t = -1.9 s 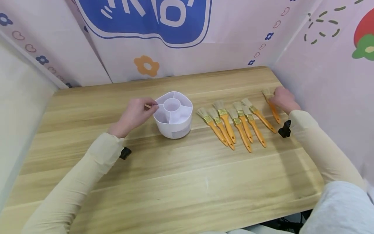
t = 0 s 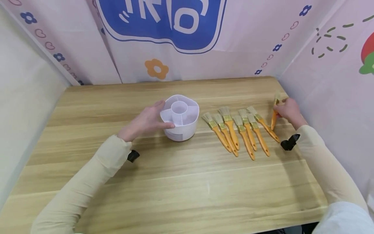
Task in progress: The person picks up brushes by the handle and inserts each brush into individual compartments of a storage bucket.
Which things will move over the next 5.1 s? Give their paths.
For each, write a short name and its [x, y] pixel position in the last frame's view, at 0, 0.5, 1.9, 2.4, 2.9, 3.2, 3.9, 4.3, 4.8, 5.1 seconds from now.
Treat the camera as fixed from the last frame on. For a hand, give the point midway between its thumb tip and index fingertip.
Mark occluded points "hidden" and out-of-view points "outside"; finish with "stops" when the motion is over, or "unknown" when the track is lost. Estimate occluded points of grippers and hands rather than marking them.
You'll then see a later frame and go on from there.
orange-handled paintbrush: [267, 110] [252, 102] [199, 99] [193, 101] [182, 112] [182, 118] [182, 121] [184, 124] [186, 127] [180, 127]

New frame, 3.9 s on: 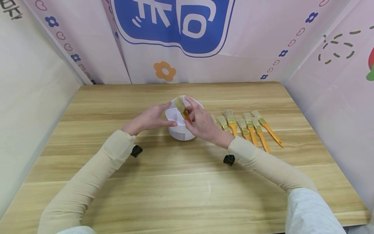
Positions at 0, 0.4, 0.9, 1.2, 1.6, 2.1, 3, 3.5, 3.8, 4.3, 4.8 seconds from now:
orange-handled paintbrush: [185, 112] [187, 116] [186, 119] [178, 118] stops
orange-handled paintbrush: [268, 128] [268, 128] [268, 128] [268, 128] [269, 128] [269, 128] [269, 126] [269, 119] [270, 119] [268, 127] [268, 125]
right hand: [181, 110] [181, 110] [186, 109] [214, 100] [247, 107] [253, 113] [257, 109] [257, 102] [258, 101] [261, 105] [254, 109]

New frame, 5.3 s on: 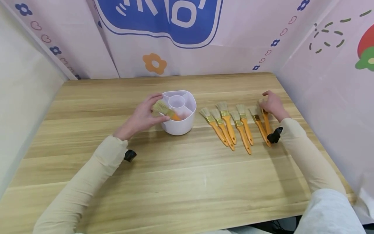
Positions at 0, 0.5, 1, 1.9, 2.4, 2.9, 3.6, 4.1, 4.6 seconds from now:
orange-handled paintbrush: [265, 116] [267, 114] [261, 101] [226, 91] [203, 85] [189, 90] [178, 105] [173, 109] [172, 110]
right hand: [256, 98] [260, 93] [257, 81] [223, 71] [203, 64] [188, 70] [166, 96] [162, 103] [158, 106]

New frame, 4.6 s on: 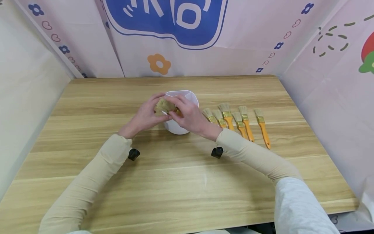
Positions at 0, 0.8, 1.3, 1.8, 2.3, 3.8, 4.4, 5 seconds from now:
right hand: [162, 105] [163, 106] [171, 103] [180, 102] [191, 101] [230, 97] [241, 99] [250, 101]

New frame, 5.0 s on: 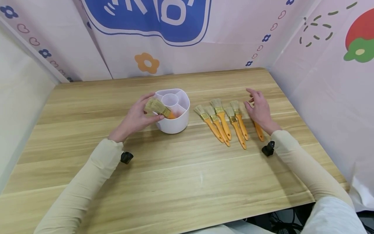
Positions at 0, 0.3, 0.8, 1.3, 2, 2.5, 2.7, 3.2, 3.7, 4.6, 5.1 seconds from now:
orange-handled paintbrush: [257, 125] [257, 125] [257, 125] [253, 121] [253, 120] [253, 119] [254, 118] [254, 113] [245, 108] [225, 102] [217, 101]
right hand: [240, 96] [242, 98] [244, 100] [244, 103] [243, 105] [243, 107] [244, 107] [246, 98] [239, 91] [220, 85] [211, 85]

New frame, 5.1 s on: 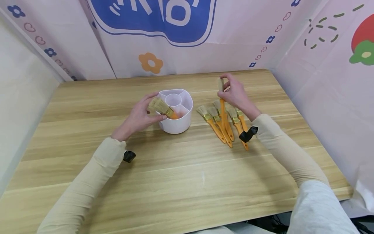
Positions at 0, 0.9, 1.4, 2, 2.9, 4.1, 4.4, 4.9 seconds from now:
orange-handled paintbrush: [222, 103] [221, 104] [218, 103] [209, 100] [199, 90] [190, 82] [184, 84] [177, 89]
left hand: [160, 108] [151, 104] [154, 108] [152, 106] [158, 107] [158, 107] unknown
right hand: [214, 86] [213, 87] [210, 85] [202, 82] [194, 70] [186, 63] [180, 65] [171, 71]

